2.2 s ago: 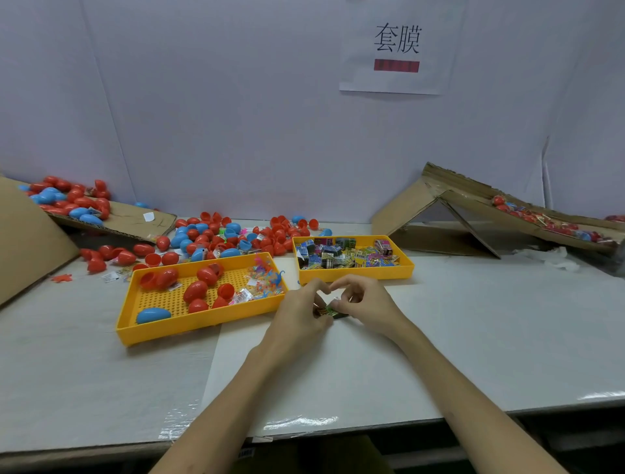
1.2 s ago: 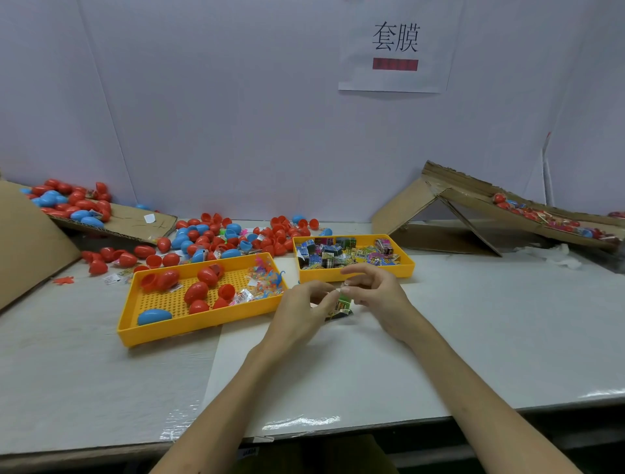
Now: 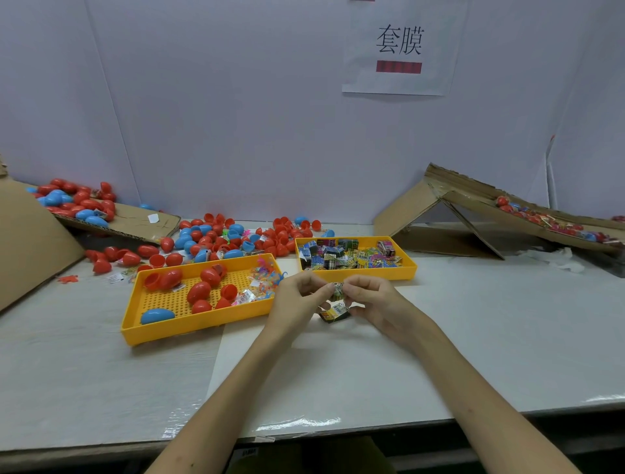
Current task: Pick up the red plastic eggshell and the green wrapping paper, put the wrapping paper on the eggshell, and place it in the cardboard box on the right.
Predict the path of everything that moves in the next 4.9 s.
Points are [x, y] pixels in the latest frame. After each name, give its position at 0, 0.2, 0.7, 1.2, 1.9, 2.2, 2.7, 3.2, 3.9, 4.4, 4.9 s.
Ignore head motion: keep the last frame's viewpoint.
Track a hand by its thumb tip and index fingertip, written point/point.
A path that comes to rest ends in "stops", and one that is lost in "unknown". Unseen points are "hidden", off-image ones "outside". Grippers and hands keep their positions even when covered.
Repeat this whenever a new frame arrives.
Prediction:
red plastic egg: [199, 291] [199, 291] [199, 291] [199, 291] [199, 291] [199, 291] [199, 291] [199, 291] [199, 291] [247, 308] [310, 330]
green printed wrapper sleeve: [337, 292] [338, 291] [342, 293] [340, 295] [381, 346] [381, 346] [381, 346] [381, 346] [336, 337] [328, 348] [336, 334]
open red eggshell halves: [228, 295] [228, 295] [228, 295] [228, 295] [228, 295] hidden hidden hidden [265, 278] [246, 290] [246, 290]
left hand: [333, 285]/[329, 293] [334, 288]/[331, 293] [331, 293]/[326, 294] [333, 290]/[328, 290] [318, 283]/[319, 276] [263, 268]/[259, 251] [261, 289]/[259, 270] [255, 277]/[258, 265] [252, 279]/[265, 252] [212, 276]/[214, 264] [322, 331]/[315, 313]
right hand: [339, 288]/[340, 292] [339, 288]/[336, 294] [341, 285]/[338, 292] [340, 285]/[336, 292] [346, 274]/[338, 290] [356, 267]/[346, 279] [360, 269]/[353, 281] [357, 300]/[355, 292] [336, 331]/[349, 322] [328, 342]/[332, 343] [334, 335]/[341, 337]

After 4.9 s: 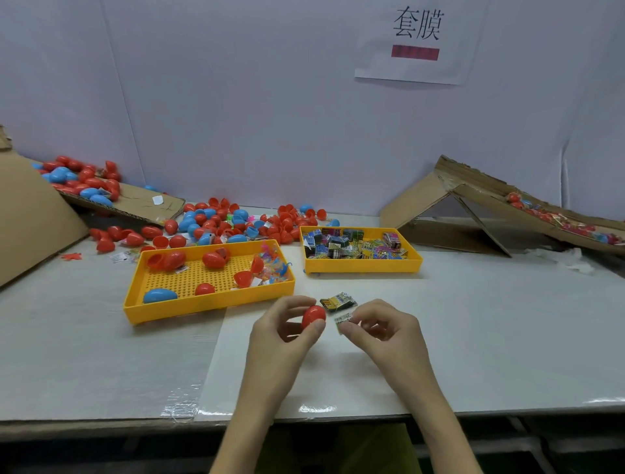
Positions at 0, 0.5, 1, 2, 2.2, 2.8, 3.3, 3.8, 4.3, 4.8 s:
red plastic egg: [313, 317] [316, 315] [327, 323] [312, 319] [309, 320] [319, 322] [322, 327] [323, 334] stops
left hand: [325, 319]/[318, 300] [316, 315]/[312, 296] [315, 318]/[330, 311] [322, 325]/[315, 309] [311, 317]/[305, 298] [332, 337]/[318, 304] [325, 342]/[322, 313] [330, 349]/[330, 325] [328, 346]/[330, 321] [330, 341]/[329, 307]
right hand: [336, 324]/[344, 326] [362, 314]/[350, 304] [359, 322]/[344, 314] [346, 322]/[343, 313] [360, 328]/[345, 314] [356, 329]/[342, 316] [356, 325]/[343, 315] [340, 328]/[346, 312] [339, 327]/[337, 322] [336, 331]/[336, 327]

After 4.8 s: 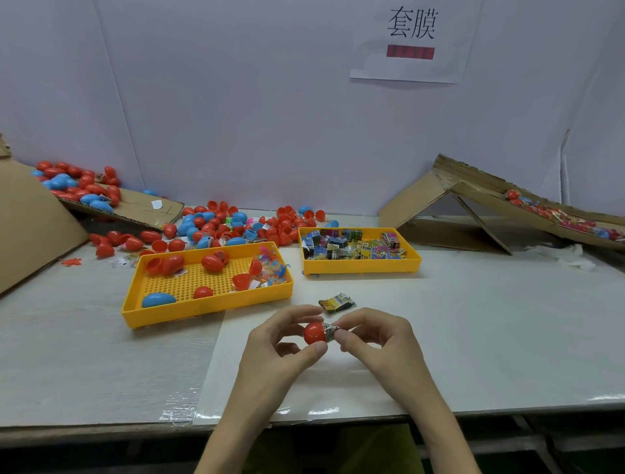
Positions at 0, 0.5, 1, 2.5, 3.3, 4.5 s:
red plastic egg: [315, 333] [319, 331] [323, 327] [331, 336] [293, 342] [304, 326]
green printed wrapper sleeve: [330, 331] [328, 324] [323, 317] [355, 304] [334, 334] [339, 326]
left hand: [327, 342]/[325, 309] [326, 339]/[321, 324] [330, 332]/[317, 327] [333, 339]/[333, 303] [323, 340]/[326, 341] [305, 313]/[323, 308]
right hand: [334, 332]/[333, 328] [329, 334]/[341, 314] [317, 342]/[329, 313] [357, 312]/[357, 311] [333, 339]/[333, 315] [343, 329]/[341, 327]

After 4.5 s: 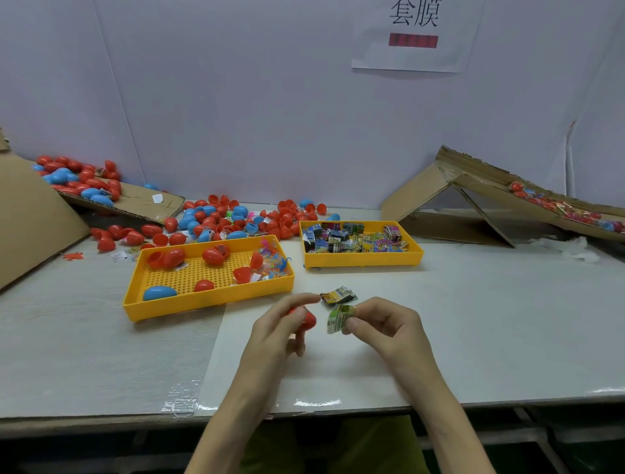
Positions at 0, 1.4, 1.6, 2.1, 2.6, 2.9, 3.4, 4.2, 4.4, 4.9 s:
red plastic egg: [305, 319] [322, 326] [321, 327] [318, 317] [339, 302] [345, 307] [343, 303] [343, 311] [345, 311] [338, 317]
green printed wrapper sleeve: [340, 319] [339, 322] [336, 324] [327, 307] [339, 287] [342, 291] [342, 297] [338, 302] [341, 303] [332, 306]
left hand: [306, 306]/[324, 300] [329, 335]/[332, 311] [328, 337]/[334, 312] [326, 324]/[321, 303] [335, 308]/[337, 292] [341, 312]/[344, 297] [333, 305]/[347, 296] [335, 311]/[356, 305] [338, 311]/[358, 304] [333, 310]/[354, 304]
right hand: [344, 322]/[342, 319] [346, 318]/[343, 318] [342, 321]/[340, 321] [335, 326]/[347, 319] [336, 326]/[350, 284] [346, 325]/[353, 292] [347, 322]/[358, 289] [342, 327]/[347, 298] [347, 327]/[349, 306] [339, 330]/[339, 300]

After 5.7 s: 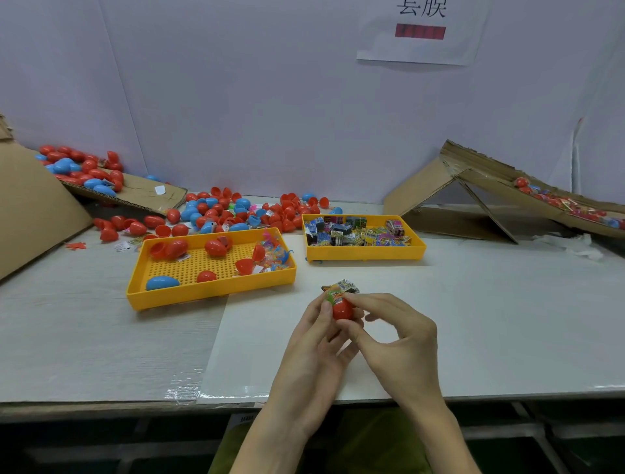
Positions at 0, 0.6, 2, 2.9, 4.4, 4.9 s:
green printed wrapper sleeve: [335, 295] [339, 300] [353, 305] [355, 301] [359, 299] [352, 298]
left hand: [333, 304]/[349, 291] [328, 300]/[348, 290] [332, 298]/[354, 289] [336, 301]/[345, 295] [351, 307]/[352, 290] [348, 308]/[344, 293]
right hand: [340, 319]/[346, 290] [354, 310]/[348, 301] [357, 314]/[355, 290] [365, 304]/[361, 308] [365, 305]/[364, 302] [361, 305]/[373, 298]

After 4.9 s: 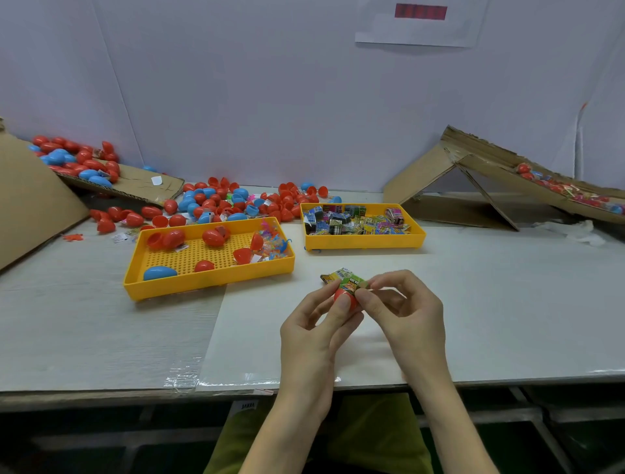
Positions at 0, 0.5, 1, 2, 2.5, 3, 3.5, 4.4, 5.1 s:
red plastic egg: [347, 297] [343, 290] [348, 289] [351, 288] [346, 293] [344, 294] [345, 293] [353, 292] [410, 159]
green printed wrapper sleeve: [351, 285] [342, 277] [346, 278] [351, 282] [344, 289] [342, 289] [345, 290] [353, 289] [410, 155]
left hand: [346, 295]/[343, 280] [335, 289]/[337, 278] [340, 291]/[343, 280] [343, 291]/[351, 287] [335, 291]/[346, 275] [330, 292]/[340, 279] [334, 291]/[341, 278] [347, 286]/[342, 288] [336, 276]/[350, 268]
right hand: [359, 292]/[371, 285] [343, 306]/[349, 277] [350, 305]/[355, 278] [356, 305]/[360, 286] [349, 306]/[349, 282] [351, 307]/[352, 287] [353, 309]/[355, 286] [348, 302]/[350, 275] [417, 158]/[404, 157]

